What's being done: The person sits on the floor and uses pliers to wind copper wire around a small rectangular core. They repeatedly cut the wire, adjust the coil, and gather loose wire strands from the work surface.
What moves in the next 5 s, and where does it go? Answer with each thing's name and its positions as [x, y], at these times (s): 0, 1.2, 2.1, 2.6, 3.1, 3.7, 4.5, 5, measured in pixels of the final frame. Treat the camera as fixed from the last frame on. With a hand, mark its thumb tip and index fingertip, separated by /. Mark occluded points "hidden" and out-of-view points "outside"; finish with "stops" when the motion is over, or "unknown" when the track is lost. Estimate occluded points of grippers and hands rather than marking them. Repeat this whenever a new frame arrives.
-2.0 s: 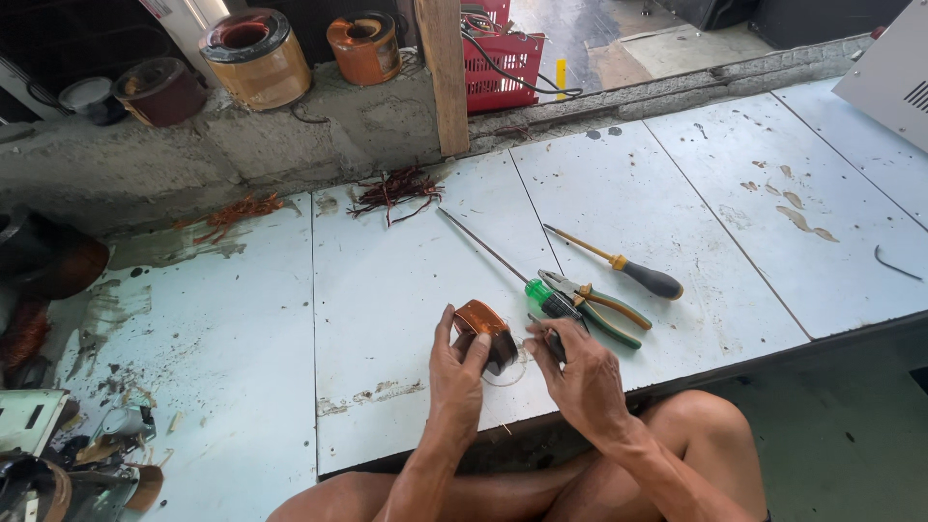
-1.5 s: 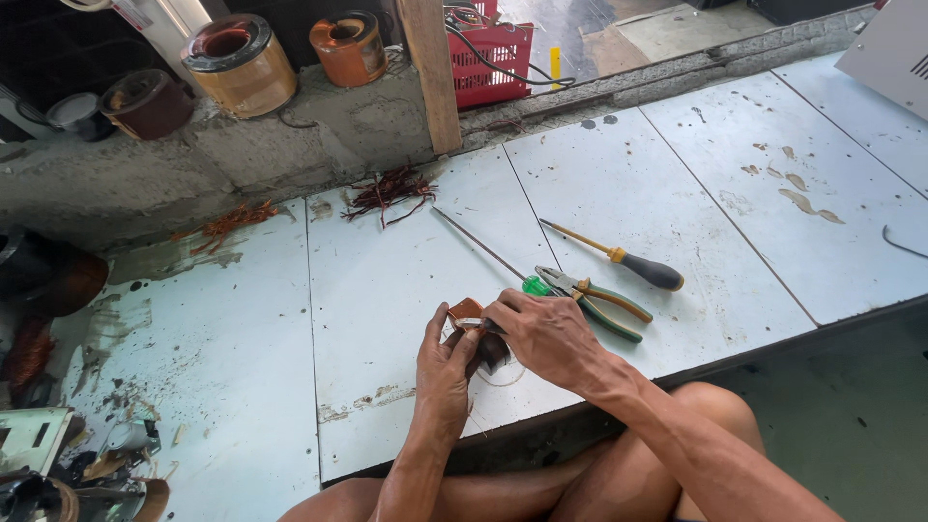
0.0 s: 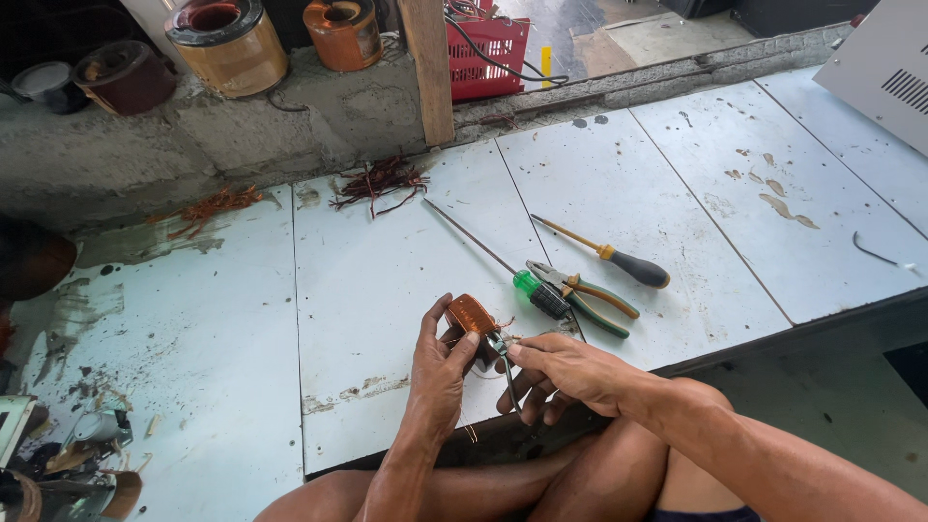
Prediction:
small dark-handled cutting pliers: [506, 362] [501, 340] [505, 345] stops
right hand: [504, 346]/[494, 370] [500, 349]/[523, 351] [499, 353]/[515, 363] [497, 355]/[520, 364] [492, 350]/[502, 372] [491, 347]/[508, 371] [489, 358]/[506, 382] [487, 354]/[505, 379]

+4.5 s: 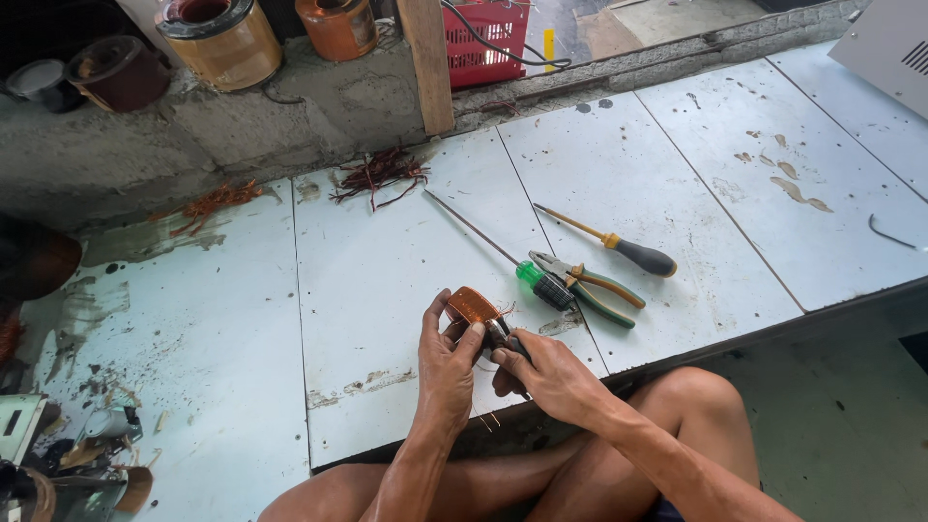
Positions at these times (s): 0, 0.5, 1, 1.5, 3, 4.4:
small dark-handled cutting pliers: [512, 344] [508, 342] [510, 313] [514, 286] [523, 289] [497, 285]
left hand: [476, 324]/[452, 291] [476, 322]/[451, 291] [465, 318]/[440, 288] [465, 318]/[442, 287] [445, 317]/[439, 287] [447, 319]/[448, 317]
right hand: [494, 350]/[511, 374] [491, 346]/[510, 371] [496, 322]/[491, 296] [502, 296]/[505, 300] [506, 300]/[505, 300] [477, 302]/[476, 305]

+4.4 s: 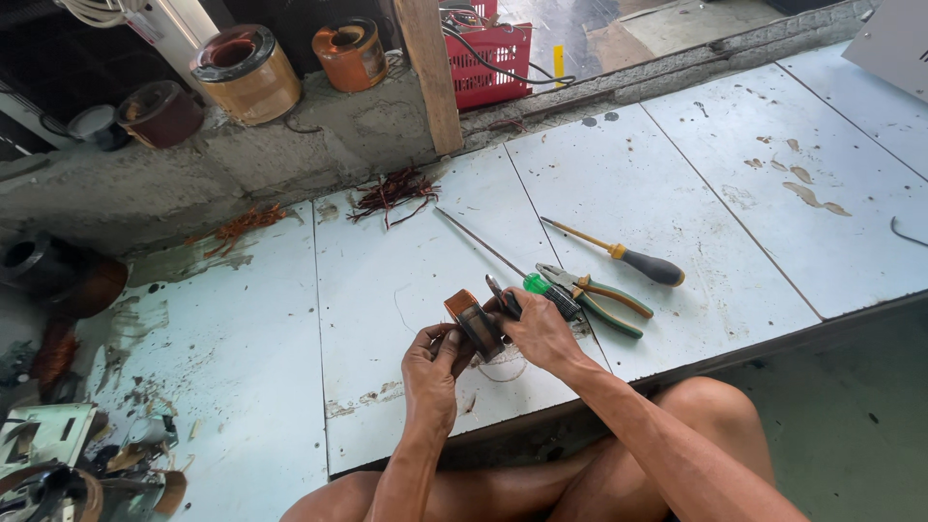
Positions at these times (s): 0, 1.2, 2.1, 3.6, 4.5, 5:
bunch of loose copper wire strands: [461, 352] [441, 353] [377, 349] [406, 341] [412, 335] [411, 331]
left hand: [456, 331]/[458, 329] [425, 357]/[427, 352] [350, 351]/[358, 349] [376, 344]/[376, 339] [398, 331]/[397, 329] [409, 331]/[403, 327]
right hand: [484, 314]/[484, 317] [509, 304]/[489, 272] [497, 309]/[494, 305] [456, 298]/[448, 313] [440, 306]/[449, 317] [441, 305]/[449, 311]

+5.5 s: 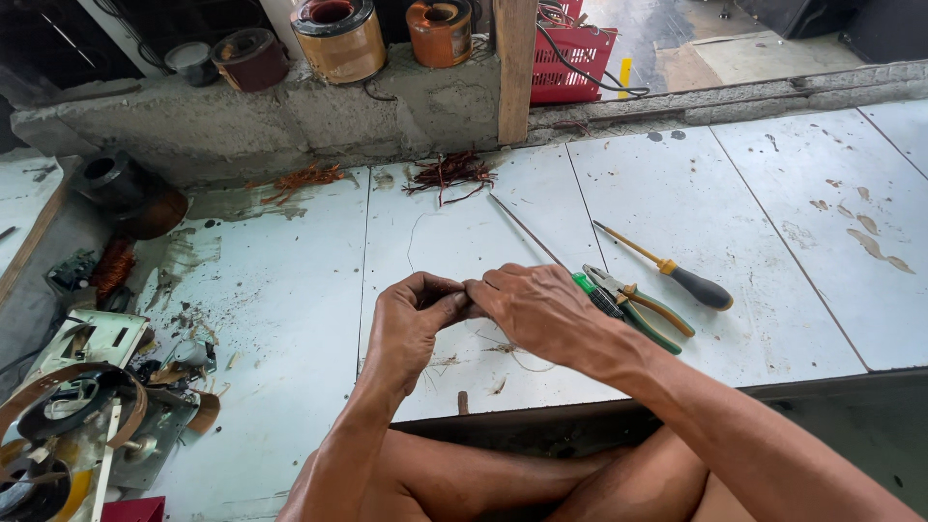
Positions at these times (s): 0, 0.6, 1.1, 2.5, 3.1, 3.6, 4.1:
bunch of loose copper wire strands: [464, 297] [467, 261] [445, 273] [386, 299] [450, 290] [496, 290] [499, 317]
left hand: [468, 297]/[466, 288] [473, 300]/[472, 266] [457, 277]/[474, 250] [356, 277]/[386, 269] [420, 267]/[451, 259] [503, 291]/[537, 278] [464, 291]/[498, 289]
right hand: [479, 294]/[486, 307] [486, 251]/[503, 271] [485, 293]/[484, 310] [492, 384]/[488, 380] [517, 393]/[507, 391] [508, 314]/[505, 305] [512, 336]/[550, 259]

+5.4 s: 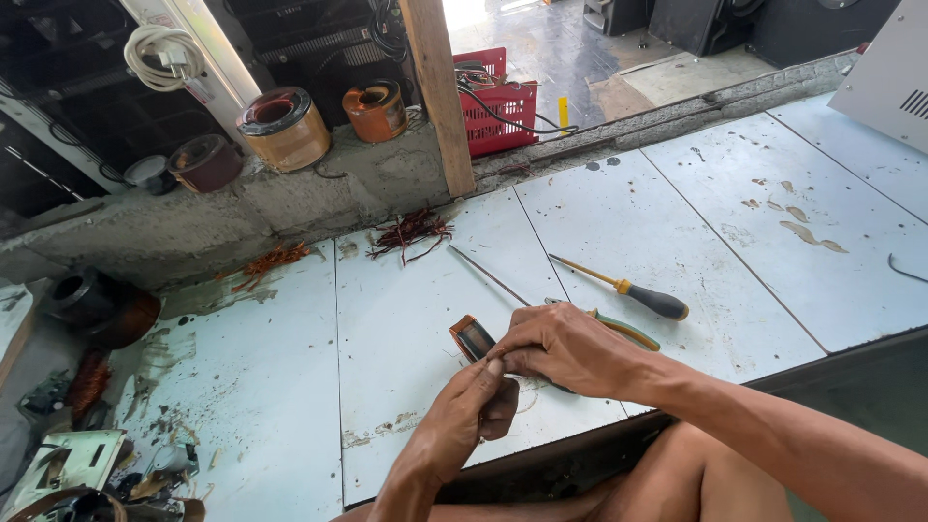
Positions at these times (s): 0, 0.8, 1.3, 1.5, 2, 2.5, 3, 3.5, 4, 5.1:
bunch of loose copper wire strands: [493, 364] [500, 352] [515, 368] [521, 364] [519, 362] [527, 394] [539, 384] [519, 385] [514, 398] [528, 398]
left hand: [500, 358]/[523, 372] [475, 364]/[493, 366] [478, 375]/[509, 369] [497, 377]/[506, 382] [489, 373]/[505, 380] [507, 402]/[513, 412] [515, 393]/[520, 406] [501, 396]/[506, 401] [510, 401]/[515, 434] [504, 404]/[507, 413]
right hand: [504, 360]/[489, 363] [496, 353]/[529, 353] [523, 362]/[534, 398] [524, 379]/[512, 316] [518, 391]/[509, 320] [531, 398]/[520, 389] [549, 372]/[547, 428] [540, 386]/[517, 375] [525, 376]/[509, 368] [545, 384]/[542, 410]

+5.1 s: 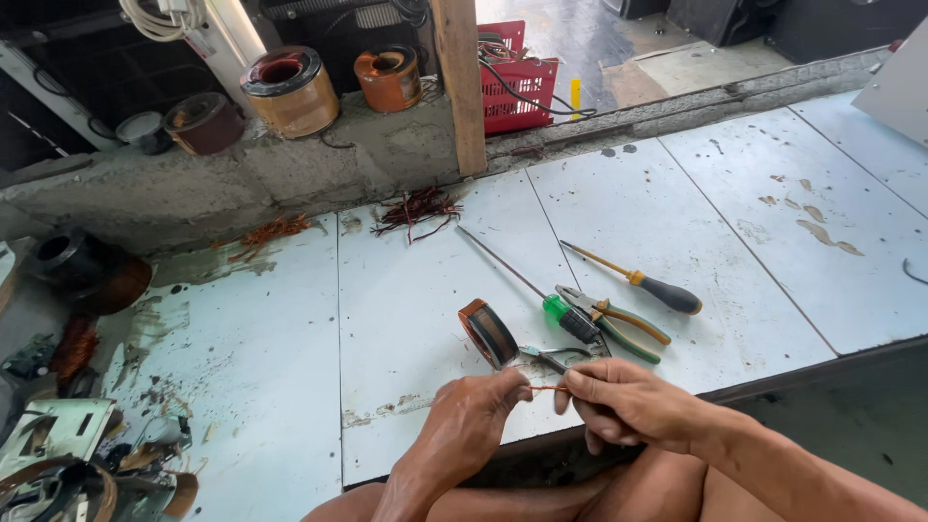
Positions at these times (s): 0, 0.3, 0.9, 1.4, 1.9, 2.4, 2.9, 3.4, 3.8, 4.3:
copper-wound coil core: [489, 334] [489, 334] [489, 334] [489, 334] [489, 334] [489, 334] [489, 334] [496, 346] [508, 371] [508, 372]
small dark-handled cutting pliers: [552, 358] [552, 358] [552, 358] [552, 358] [552, 358] [552, 358] [552, 358] [562, 378] [567, 451] [542, 439]
bunch of loose copper wire strands: [545, 387] [534, 383] [529, 377] [533, 375] [349, 315] hidden hidden hidden hidden hidden
left hand: [520, 393]/[522, 401] [517, 389]/[522, 414] [509, 385]/[509, 395] [510, 381]/[511, 395] [334, 338]/[343, 339] [238, 197]/[214, 195] [451, 308]/[434, 332] [485, 324]/[461, 324] [489, 352]/[471, 335] [491, 355]/[476, 331]
right hand: [565, 374]/[559, 400] [559, 380]/[552, 371] [546, 372]/[546, 395] [560, 385]/[555, 388] [658, 433]/[628, 392] [614, 438]/[600, 393] [553, 364]/[544, 348] [552, 362]/[548, 353] [552, 411]/[529, 407] [539, 407]/[519, 415]

